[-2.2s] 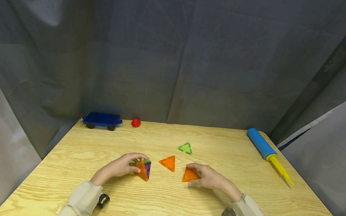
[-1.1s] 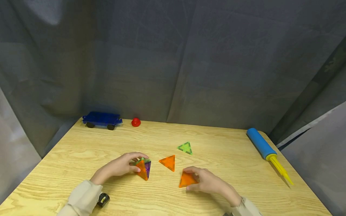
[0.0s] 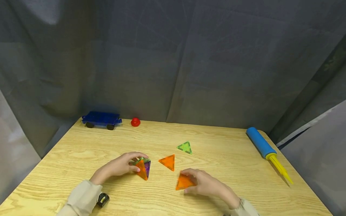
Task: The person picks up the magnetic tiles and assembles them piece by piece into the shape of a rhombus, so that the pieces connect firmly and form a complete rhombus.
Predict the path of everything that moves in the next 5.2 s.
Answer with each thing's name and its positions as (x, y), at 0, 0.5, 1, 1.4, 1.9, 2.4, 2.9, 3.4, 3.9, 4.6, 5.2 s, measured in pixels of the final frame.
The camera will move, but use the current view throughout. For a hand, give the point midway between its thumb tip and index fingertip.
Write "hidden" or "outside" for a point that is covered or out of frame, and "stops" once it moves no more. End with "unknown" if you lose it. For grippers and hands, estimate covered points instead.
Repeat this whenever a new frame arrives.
orange triangular magnetic tile: (184, 182) (180, 185) (177, 185) (177, 185) (177, 185) (177, 185) (177, 185) (178, 185) (179, 184) (176, 186) (174, 187)
orange triangular magnetic tile: (169, 162) (169, 162) (169, 162) (169, 162) (169, 162) (169, 162) (169, 162) (168, 162) (168, 162) (175, 163) (184, 166)
left hand: (150, 162) (150, 162) (150, 162) (151, 161) (157, 160) (170, 175) (177, 186) (175, 193) (174, 194) (172, 195) (170, 195)
right hand: (186, 179) (183, 182) (181, 183) (181, 182) (183, 179) (185, 171) (181, 165) (179, 163) (178, 164) (184, 166) (193, 168)

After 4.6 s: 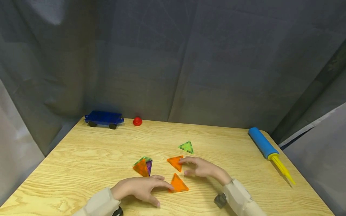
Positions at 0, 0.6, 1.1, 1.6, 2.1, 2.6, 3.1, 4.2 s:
orange triangular magnetic tile: (176, 163) (185, 165) (186, 165) (186, 165) (186, 165) (187, 165) (189, 168) (186, 172)
left hand: (173, 194) (171, 194) (175, 190) (179, 186) (178, 182) (178, 182) (176, 178) (175, 180)
right hand: (185, 166) (194, 168) (194, 166) (190, 164) (191, 165) (191, 165) (192, 168) (192, 171)

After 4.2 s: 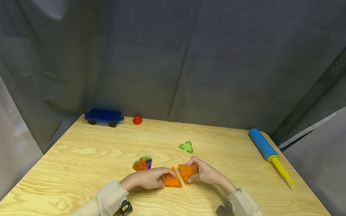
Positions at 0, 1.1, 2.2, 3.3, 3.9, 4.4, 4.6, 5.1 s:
orange triangular magnetic tile: (186, 172) (183, 174) (183, 180) (181, 182) stops
right hand: (192, 171) (188, 174) (189, 178) (188, 180) (187, 181) (189, 164) (190, 158) unknown

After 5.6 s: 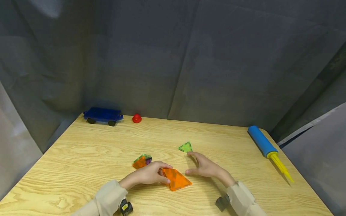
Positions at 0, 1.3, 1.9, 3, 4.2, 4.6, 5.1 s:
green triangular magnetic tile: (187, 148) (187, 152) (188, 153) (188, 165) (186, 168) stops
right hand: (191, 160) (191, 150) (193, 150) (193, 161) (190, 165) stops

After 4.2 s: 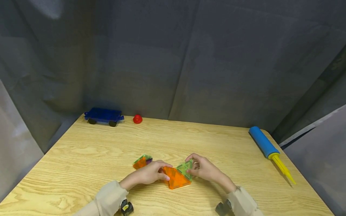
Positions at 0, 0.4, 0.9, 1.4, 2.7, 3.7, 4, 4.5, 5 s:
green triangular magnetic tile: (187, 169) (186, 169) (185, 169) (184, 171) (182, 172) (181, 173) (182, 175) (182, 178) (180, 178)
right hand: (191, 166) (190, 166) (189, 166) (188, 168) (185, 171) (184, 172) (185, 173) (187, 170) (185, 170)

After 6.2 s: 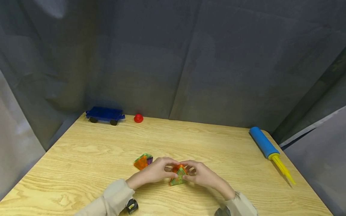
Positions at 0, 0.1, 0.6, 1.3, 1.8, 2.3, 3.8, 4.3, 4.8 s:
orange, green and purple magnetic tile pyramid: (143, 161) (143, 161) (143, 161) (143, 161) (146, 164) (151, 166) (163, 167) stops
orange triangular magnetic tile: (178, 168) (178, 167) (178, 168) (178, 167) (178, 167) (177, 164) (175, 161) stops
orange triangular magnetic tile: (174, 175) (174, 173) (174, 174) (175, 175) (175, 174) (174, 171) (172, 167) (171, 168) hidden
green triangular magnetic tile: (180, 178) (180, 177) (180, 177) (180, 176) (180, 175) (179, 172) (177, 169) stops
left hand: (184, 169) (184, 168) (178, 159) (154, 155) (155, 157) (161, 158) (173, 159) stops
right hand: (185, 169) (185, 170) (184, 169) (184, 170) (184, 169) (183, 166) (181, 163) (180, 163) (178, 162)

